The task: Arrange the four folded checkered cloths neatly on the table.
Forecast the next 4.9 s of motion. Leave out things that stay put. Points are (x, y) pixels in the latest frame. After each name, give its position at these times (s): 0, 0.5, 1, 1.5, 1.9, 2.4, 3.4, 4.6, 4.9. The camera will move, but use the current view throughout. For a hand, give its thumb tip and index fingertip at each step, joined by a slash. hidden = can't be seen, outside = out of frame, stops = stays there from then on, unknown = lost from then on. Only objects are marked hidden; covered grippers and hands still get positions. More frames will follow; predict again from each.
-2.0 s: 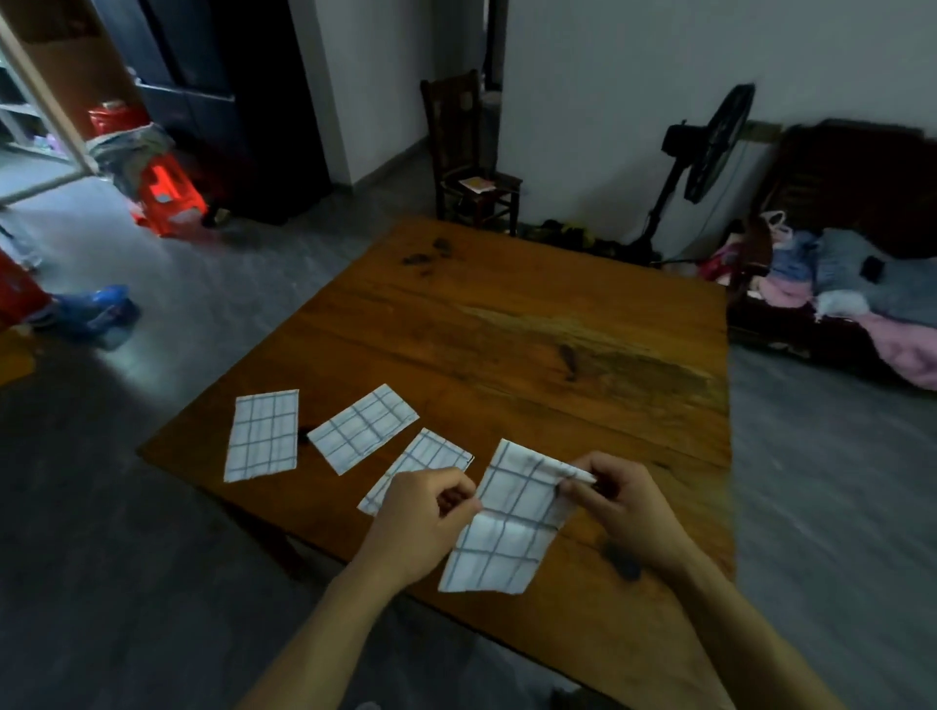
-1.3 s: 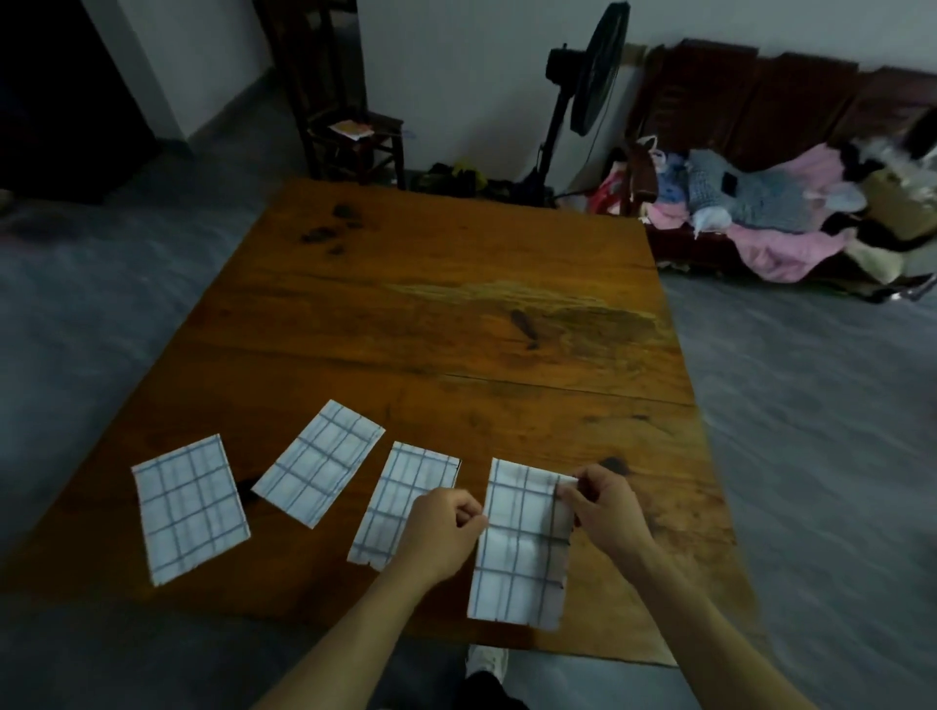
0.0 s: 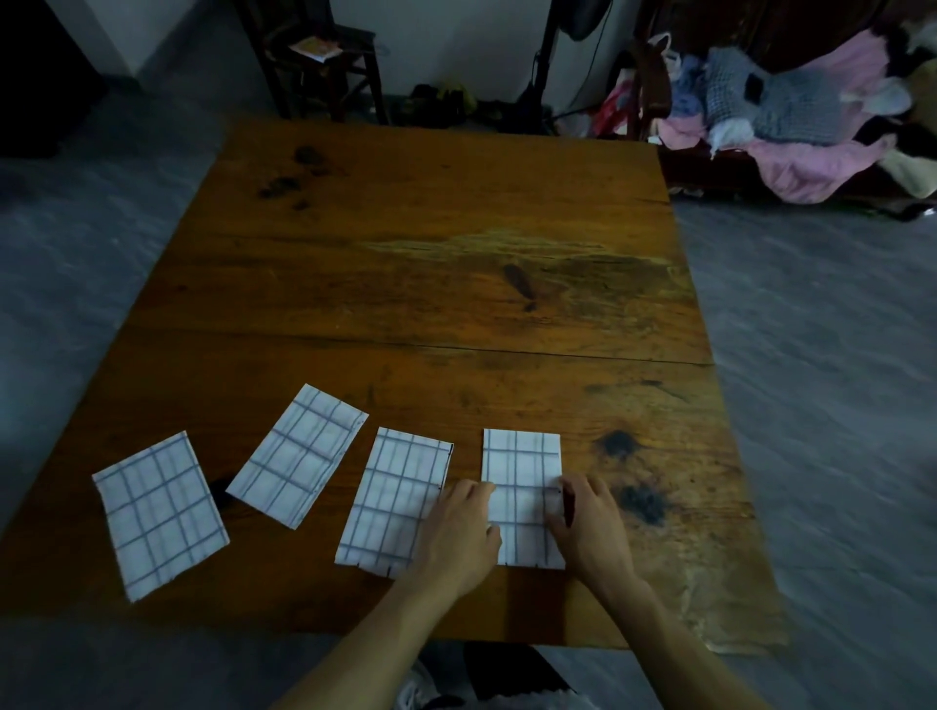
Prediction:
left hand: (501, 515)/(497, 470) (434, 488)/(431, 454) (374, 494)/(372, 457) (388, 492)/(382, 459) (358, 466)/(356, 441) (270, 447)/(268, 425) (252, 458)/(261, 426) (274, 477)/(277, 445) (251, 468)/(256, 440)
right hand: (547, 503)/(559, 477) (499, 483)/(504, 452) (409, 514)/(430, 479) (413, 495)/(440, 459) (421, 461)/(438, 433) (345, 469)/(356, 434) (302, 476)/(332, 448) (309, 491)/(335, 462) (316, 479)/(342, 451)

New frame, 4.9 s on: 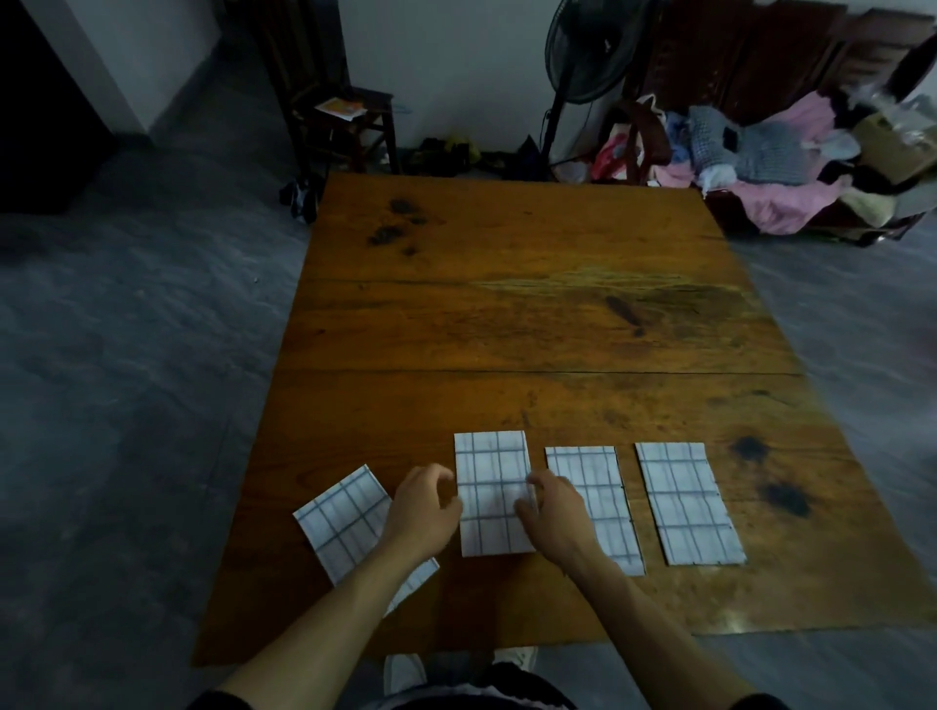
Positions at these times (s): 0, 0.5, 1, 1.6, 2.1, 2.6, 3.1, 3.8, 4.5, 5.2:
folded white checkered cloth: (365, 539) (371, 545) (368, 543) (378, 521) (377, 520) (391, 499) (397, 490) stops
left hand: (458, 492)/(451, 466) (346, 528)/(333, 494) (332, 549)/(316, 521) (356, 517)/(340, 473) (372, 588)/(369, 526) (377, 563)/(371, 507) (389, 542)/(381, 496) (410, 522)/(403, 484) (432, 519)/(428, 483) (520, 536)/(517, 492)
right hand: (517, 497)/(527, 471) (407, 511)/(414, 482) (379, 519)/(382, 498) (400, 527)/(408, 490) (400, 564)/(397, 493) (413, 543)/(414, 477) (419, 533)/(422, 466) (481, 512)/(476, 472) (484, 534)/(479, 475) (587, 555)/(584, 508)

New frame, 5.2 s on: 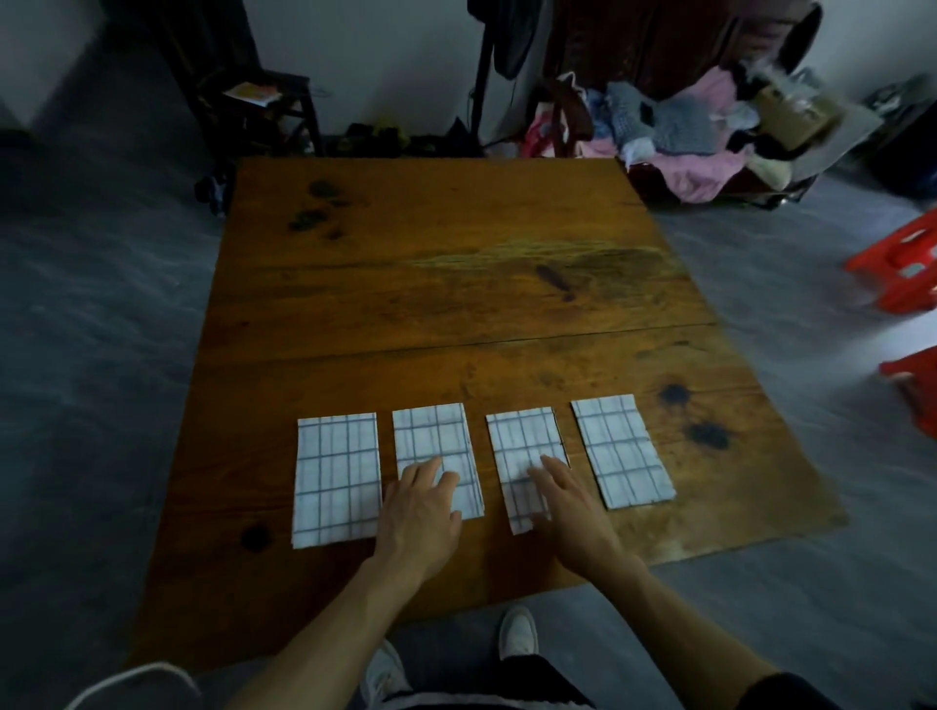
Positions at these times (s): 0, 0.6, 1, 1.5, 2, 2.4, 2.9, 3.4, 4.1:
folded white checkered cloth: (621, 449) (621, 449) (621, 449) (621, 449) (621, 449) (618, 448) (616, 450) (612, 447) (596, 435)
folded white checkered cloth: (533, 467) (533, 466) (523, 446) stops
left hand: (463, 501)/(458, 459) (454, 504)/(455, 466) (454, 504)/(453, 463) (459, 501)/(454, 465) (456, 480)/(454, 455) (522, 446)/(518, 423) (563, 457)/(552, 421) (555, 470)/(547, 428) (558, 472)/(547, 428)
right hand: (530, 510)/(524, 467) (528, 512)/(522, 473) (519, 488)/(513, 448) (517, 492)/(513, 451) (544, 458)/(549, 419) (606, 464)/(607, 422) (628, 479)/(611, 428) (624, 486)/(605, 438) (606, 473)/(590, 428)

